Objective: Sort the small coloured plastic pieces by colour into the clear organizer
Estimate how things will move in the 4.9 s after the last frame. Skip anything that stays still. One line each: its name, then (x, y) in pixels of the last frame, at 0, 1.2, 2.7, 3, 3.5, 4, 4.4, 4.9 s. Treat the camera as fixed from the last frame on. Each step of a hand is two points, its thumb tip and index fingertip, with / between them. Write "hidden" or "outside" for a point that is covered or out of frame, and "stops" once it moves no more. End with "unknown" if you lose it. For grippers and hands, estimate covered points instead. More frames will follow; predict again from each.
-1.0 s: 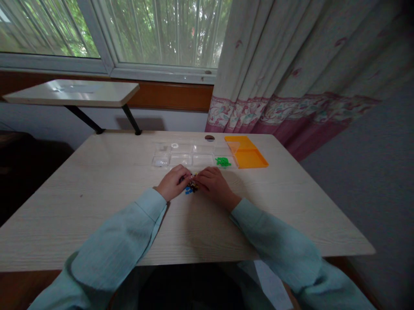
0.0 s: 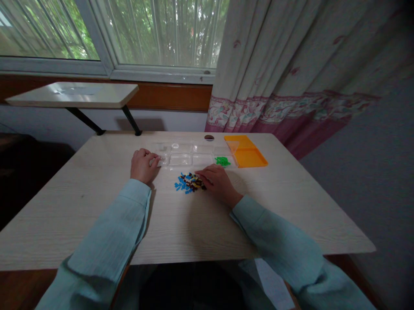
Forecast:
left hand: (159, 158)/(158, 158) (188, 179)/(192, 176) (191, 175)/(190, 174) (192, 176)/(191, 175) (190, 174)/(191, 173) (191, 175)/(192, 174) stops

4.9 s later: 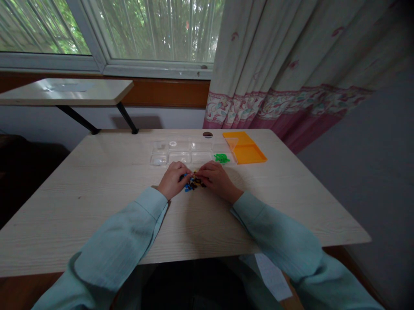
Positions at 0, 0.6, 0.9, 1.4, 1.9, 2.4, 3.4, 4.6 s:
small white plastic piece: (191, 173) (162, 156) (159, 157) hidden hidden hidden hidden hidden
left hand: (192, 175)/(192, 176) (160, 156)/(160, 157) (158, 157)/(157, 157) (157, 156)/(156, 156) (180, 168)/(181, 167) (187, 174)/(189, 173) (188, 174)/(189, 173) (196, 178)/(195, 171)
right hand: (198, 178)/(195, 177) (202, 173)/(200, 173) (202, 172)/(201, 172) (203, 173)/(201, 173) (203, 173)/(201, 172) (206, 175)/(206, 176) (205, 179)/(204, 178) (197, 174)/(196, 177)

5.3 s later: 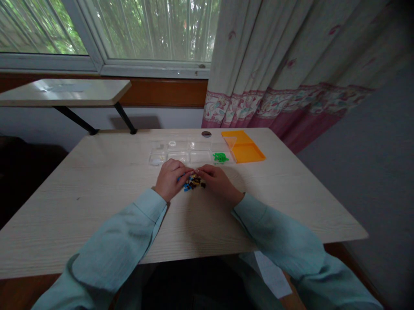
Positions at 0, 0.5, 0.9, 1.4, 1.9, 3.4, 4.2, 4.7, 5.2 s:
small white plastic piece: (195, 171) (181, 163) (168, 156) (158, 153) (160, 153) hidden hidden hidden hidden
small white plastic piece: hidden hidden hidden hidden hidden hidden (196, 173) (195, 173) (157, 155)
left hand: (192, 174)/(193, 171) (179, 163)/(178, 164) (168, 157)/(167, 160) (159, 153)/(158, 156) (159, 153)/(159, 156) (184, 170)/(184, 170) (195, 179)/(195, 172) (194, 177)/(194, 173) (156, 154)/(155, 154)
right hand: (196, 172)/(195, 177) (208, 174)/(204, 172) (206, 188)/(205, 177) (207, 178)/(203, 177) (204, 185)/(202, 176) (204, 183)/(202, 183) (199, 175)/(197, 177) (199, 174)/(197, 180) (207, 164)/(201, 165)

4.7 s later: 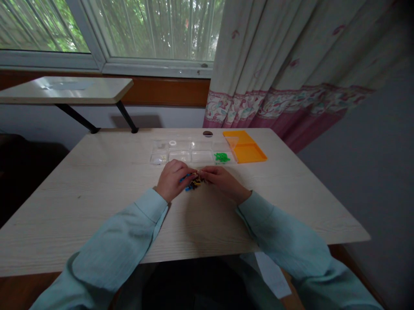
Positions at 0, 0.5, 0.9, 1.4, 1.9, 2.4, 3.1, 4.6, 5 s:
small white plastic piece: (197, 173) (159, 154) (155, 152) hidden hidden hidden hidden hidden hidden
small white plastic piece: hidden hidden hidden hidden hidden hidden (194, 174) (157, 157) (156, 155)
left hand: (195, 177)/(195, 172) (157, 154)/(156, 153) (154, 154)/(156, 152) (177, 165)/(180, 163) (188, 176)/(192, 173) (187, 176)/(192, 173) (194, 180)/(196, 176) (155, 157)/(155, 156) (156, 156)/(157, 156)
right hand: (200, 174)/(198, 180) (209, 164)/(202, 165) (210, 163)/(203, 164) (206, 172)/(205, 172) (203, 177)/(200, 176) (203, 175)/(202, 176) (197, 177)/(197, 178) (204, 169)/(202, 171) (205, 170)/(202, 171)

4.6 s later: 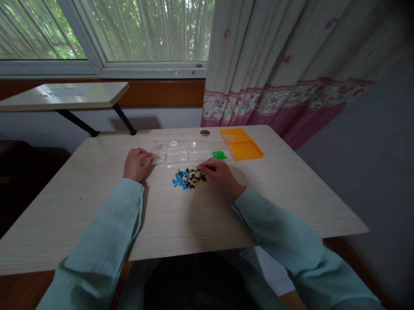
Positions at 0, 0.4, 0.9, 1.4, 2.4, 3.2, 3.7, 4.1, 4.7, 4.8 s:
small white plastic piece: hidden hidden hidden hidden hidden hidden (180, 193) (188, 189) (164, 158) (158, 156)
left hand: (153, 157)/(153, 156) (153, 156)/(155, 156) (185, 177)/(186, 175) (193, 190)/(196, 183) (190, 183)/(191, 177) (189, 180)/(188, 176) (180, 196)/(181, 190) (189, 191)/(188, 189) (163, 158)/(162, 157) (157, 156)/(156, 156)
right hand: (201, 167)/(198, 169) (201, 168)/(199, 169) (200, 180)/(197, 179) (200, 180)/(196, 180) (199, 174)/(198, 176) (196, 173)/(195, 175) (197, 172)/(196, 173) (197, 171)/(197, 173) stops

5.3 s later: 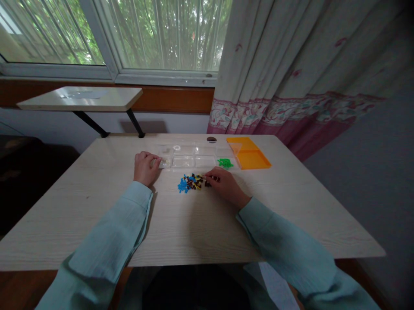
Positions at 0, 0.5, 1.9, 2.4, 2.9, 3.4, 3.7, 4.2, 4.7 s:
small white plastic piece: hidden hidden hidden (194, 183) (194, 180) (165, 161) (160, 160) (164, 159) hidden
left hand: (160, 159)/(159, 160) (165, 160)/(166, 159) (193, 185)/(196, 181) (193, 184)/(193, 184) (192, 183)/(193, 182) (164, 161)/(164, 160) (159, 161)/(158, 160) (162, 160)/(164, 160) (190, 182)/(191, 182)
right hand: (206, 178)/(205, 179) (206, 182)/(203, 183) (199, 183)/(197, 183) (199, 184)/(195, 183) (199, 183)/(195, 181) (209, 174)/(206, 173) (208, 175)/(205, 174) (208, 176)/(205, 175) (203, 184)/(202, 183)

